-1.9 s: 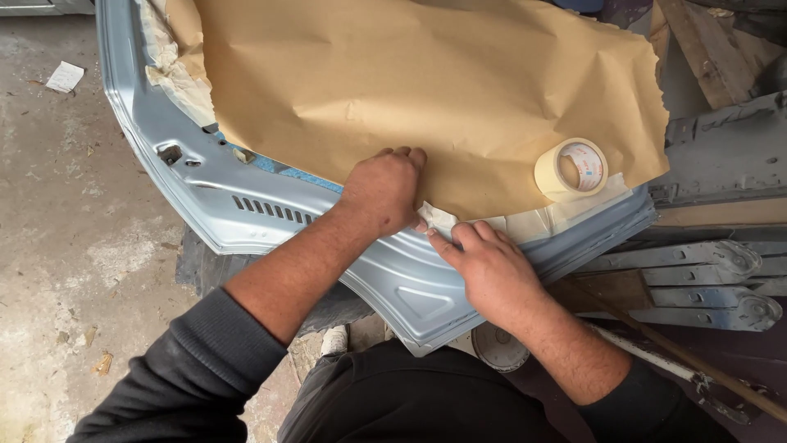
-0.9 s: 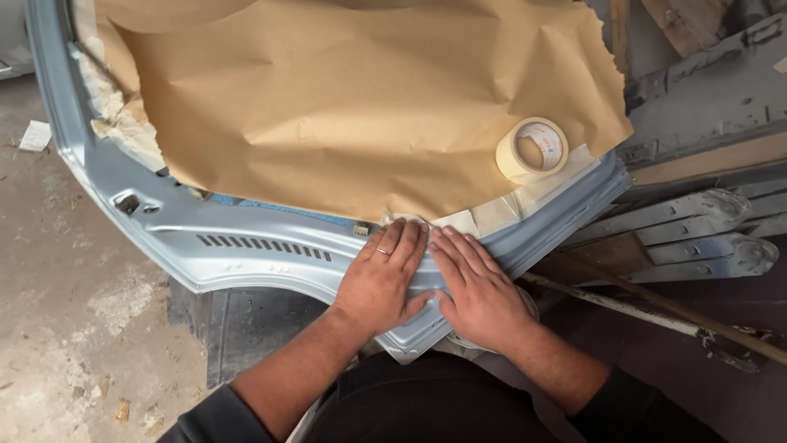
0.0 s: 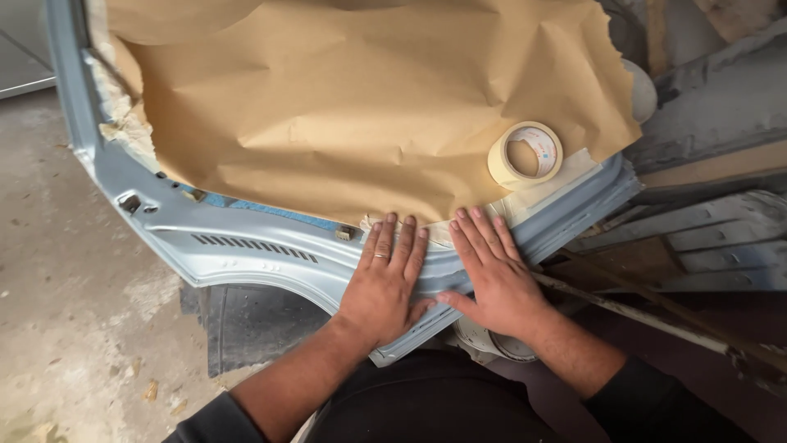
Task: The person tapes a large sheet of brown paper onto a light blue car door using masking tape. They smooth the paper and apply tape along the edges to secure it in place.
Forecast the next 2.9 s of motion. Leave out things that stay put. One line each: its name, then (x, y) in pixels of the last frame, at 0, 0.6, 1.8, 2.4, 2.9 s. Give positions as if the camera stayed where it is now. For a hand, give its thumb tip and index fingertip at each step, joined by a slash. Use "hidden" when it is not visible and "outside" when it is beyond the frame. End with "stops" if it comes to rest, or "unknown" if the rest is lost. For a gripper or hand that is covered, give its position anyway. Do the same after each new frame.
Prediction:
masking tape roll: (526, 155) (526, 155) (320, 394) (334, 397) (486, 163)
strip of masking tape: hidden hidden hidden outside (127, 440)
left hand: (436, 307)/(420, 228) (392, 308)/(331, 224) (288, 401)/(285, 399) outside outside
right hand: (436, 296)/(452, 225) (466, 271)/(454, 242) outside/(319, 422) outside (456, 199)/(450, 146)

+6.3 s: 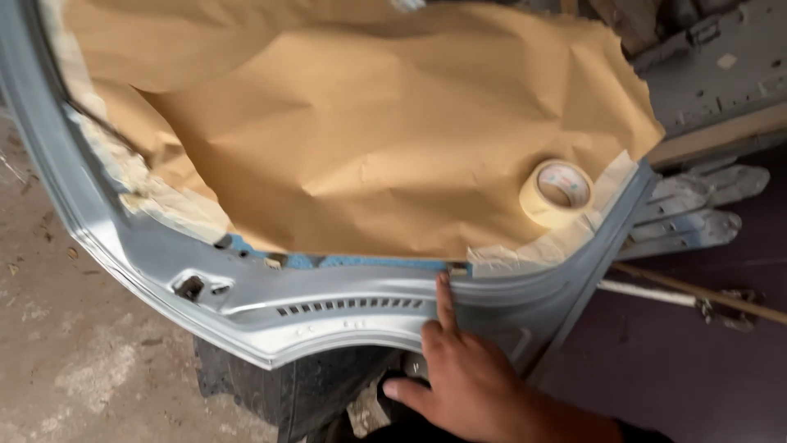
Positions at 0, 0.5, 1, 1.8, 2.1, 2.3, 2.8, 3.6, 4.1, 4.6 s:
strip of masking tape: hidden hidden outside (475, 296) (463, 293) (462, 293) (470, 287) (466, 284) (464, 280) (466, 277)
right hand: (396, 386)/(438, 350) (428, 374)/(455, 353) (501, 442)/(517, 436) (494, 307)/(501, 298) (486, 305)/(493, 298) (485, 304)/(492, 299) (488, 290)/(493, 284) (481, 280)/(481, 270) (476, 274)/(475, 265) (471, 268)/(464, 260)

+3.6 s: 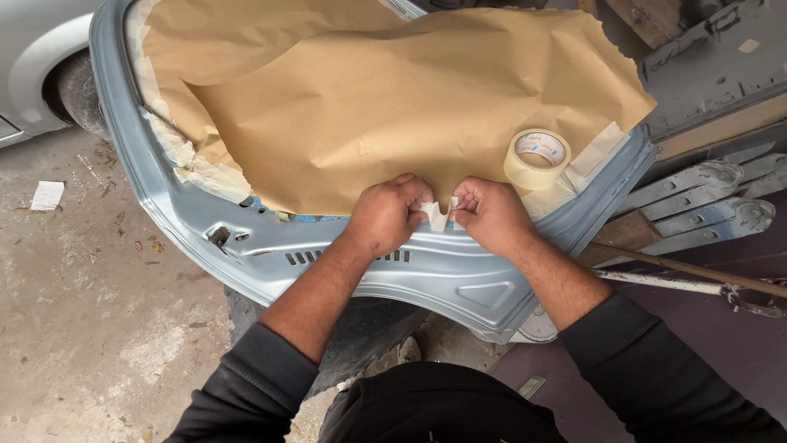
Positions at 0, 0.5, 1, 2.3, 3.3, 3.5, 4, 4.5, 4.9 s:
masking tape roll: (537, 159) (537, 159) (537, 159) (537, 159) (515, 152) (511, 159) (513, 199) (542, 188) (523, 164)
strip of masking tape: hidden hidden hidden hidden hidden hidden hidden (489, 201) (453, 202)
left hand: (422, 220)/(422, 204) (425, 218)/(429, 183) (437, 231)/(433, 222) (423, 225)/(429, 216) (415, 222)/(432, 183) (448, 218)/(445, 172) (496, 190)/(499, 191) (467, 194)/(463, 198) (449, 211)/(451, 185)
right hand: (458, 219)/(457, 210) (454, 215)/(452, 205) (451, 211)/(444, 203) (443, 219)/(439, 218) (520, 181)/(519, 159) (519, 185)/(521, 166) (520, 238)/(526, 176) (521, 211)/(515, 213) (514, 204)/(498, 174)

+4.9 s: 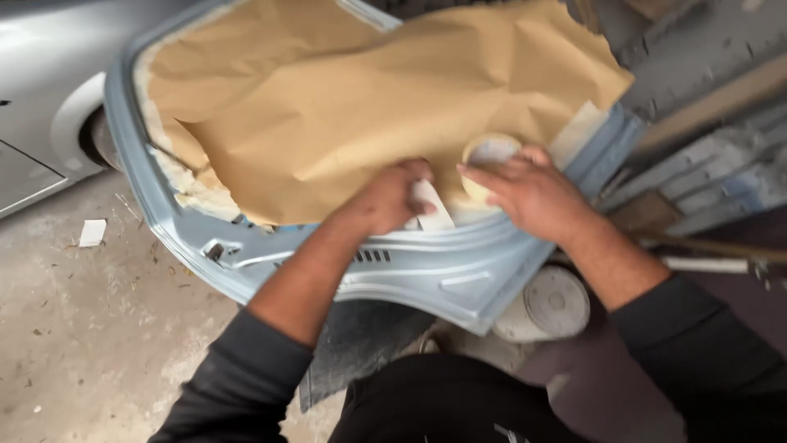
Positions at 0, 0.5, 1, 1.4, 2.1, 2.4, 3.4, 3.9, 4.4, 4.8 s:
masking tape roll: (491, 164) (493, 184) (493, 184) (493, 184) (493, 184) (493, 184) (493, 184) (493, 184) (487, 183) (448, 195)
strip of masking tape: (432, 206) (434, 208) (433, 208) (434, 213) (436, 218) (435, 218) (429, 212) (429, 222) (434, 214) (434, 214)
left hand: (428, 215)/(429, 190) (430, 225)/(438, 193) (429, 234)/(436, 195) (428, 234)/(432, 203) (429, 241)/(435, 214) (427, 231)/(430, 212) (426, 215)/(433, 191) (417, 229)/(433, 211) (402, 243)/(405, 211) (438, 210)/(426, 188)
right hand: (486, 203)/(467, 175) (455, 228)/(444, 229) (454, 224)/(444, 230) (451, 225)/(438, 227) (452, 230)/(439, 230) (452, 231)/(438, 230) (446, 247)/(429, 236) (456, 253)/(438, 237) (483, 216)/(489, 191) (444, 227)/(446, 204)

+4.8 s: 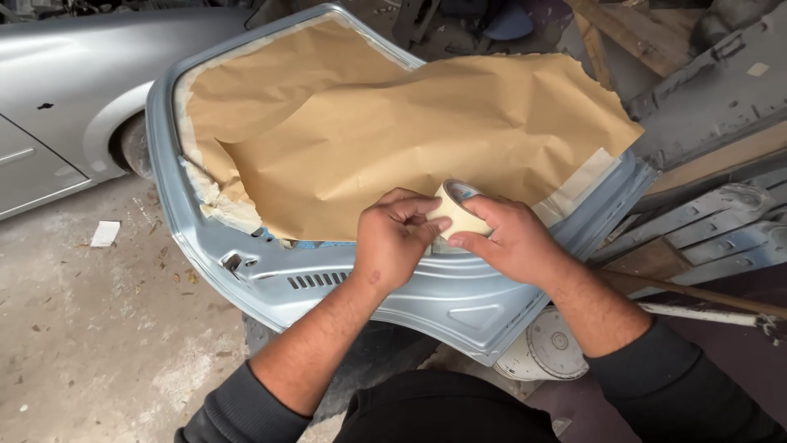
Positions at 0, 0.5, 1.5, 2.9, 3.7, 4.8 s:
masking tape roll: (460, 212) (444, 222) (475, 210) (531, 242) (417, 358) (492, 220)
strip of masking tape: hidden hidden (424, 213) (427, 236) stops
left hand: (448, 226)/(438, 204) (431, 222)/(425, 224) (419, 213)/(413, 210) (411, 261)/(418, 232) (440, 348)/(444, 332) (334, 262)/(305, 261)
right hand: (453, 243)/(456, 221) (445, 253)/(445, 212) (473, 214)/(472, 210) (516, 230)/(507, 221) (449, 382)/(458, 283) (513, 242)/(515, 191)

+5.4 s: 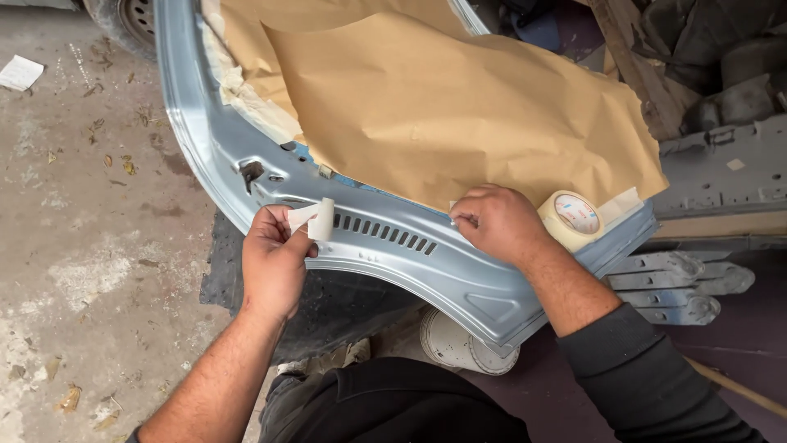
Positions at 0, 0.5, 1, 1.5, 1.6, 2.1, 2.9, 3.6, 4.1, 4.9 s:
strip of masking tape: (314, 219) (305, 227) (336, 234) (448, 198) (449, 200) (447, 201) (445, 197) (434, 199) (429, 201) (445, 205)
left hand: (318, 219)/(301, 224) (308, 226)/(294, 231) (338, 232)/(326, 230) (439, 199)/(422, 189) (433, 199)/(421, 190) (428, 201)/(418, 192) (426, 200)/(415, 191) (419, 199)/(407, 191) (416, 200)/(405, 196) (436, 213)/(427, 203)
right hand: (460, 226)/(466, 227) (461, 219)/(460, 223) (467, 213)/(462, 219) (470, 209)/(466, 189) (474, 214)/(471, 197) (470, 215)/(468, 205) (469, 218)/(467, 208) (469, 222)/(465, 211) (466, 227)/(467, 228) (465, 206)/(465, 222)

